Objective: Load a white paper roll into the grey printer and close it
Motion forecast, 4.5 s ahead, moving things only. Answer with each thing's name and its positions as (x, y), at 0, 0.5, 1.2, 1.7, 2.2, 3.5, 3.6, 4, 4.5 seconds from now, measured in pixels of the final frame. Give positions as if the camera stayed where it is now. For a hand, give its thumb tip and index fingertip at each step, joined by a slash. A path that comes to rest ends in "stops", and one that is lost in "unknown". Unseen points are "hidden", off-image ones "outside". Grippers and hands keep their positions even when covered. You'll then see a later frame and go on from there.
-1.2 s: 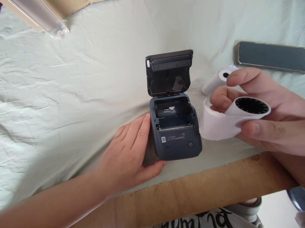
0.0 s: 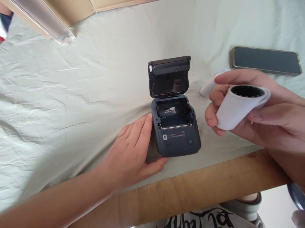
white paper roll with wide black core: (240, 107) (206, 109) (171, 112) (172, 121) (178, 125) (177, 139) stops
left hand: (161, 150)/(158, 112) (164, 152)/(157, 114) (162, 151)/(159, 113) (161, 152)/(164, 117) (161, 149)/(175, 139) (161, 150)/(158, 112) (161, 151)/(158, 114) (163, 157)/(159, 116) (165, 159)/(159, 112)

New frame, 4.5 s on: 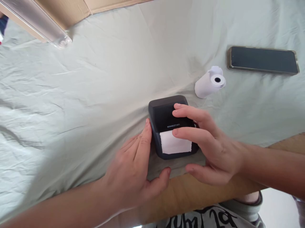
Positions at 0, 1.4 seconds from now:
left hand: (163, 162)/(155, 117) (138, 141)/(154, 114)
right hand: (185, 163)/(169, 137) (180, 129)/(201, 130)

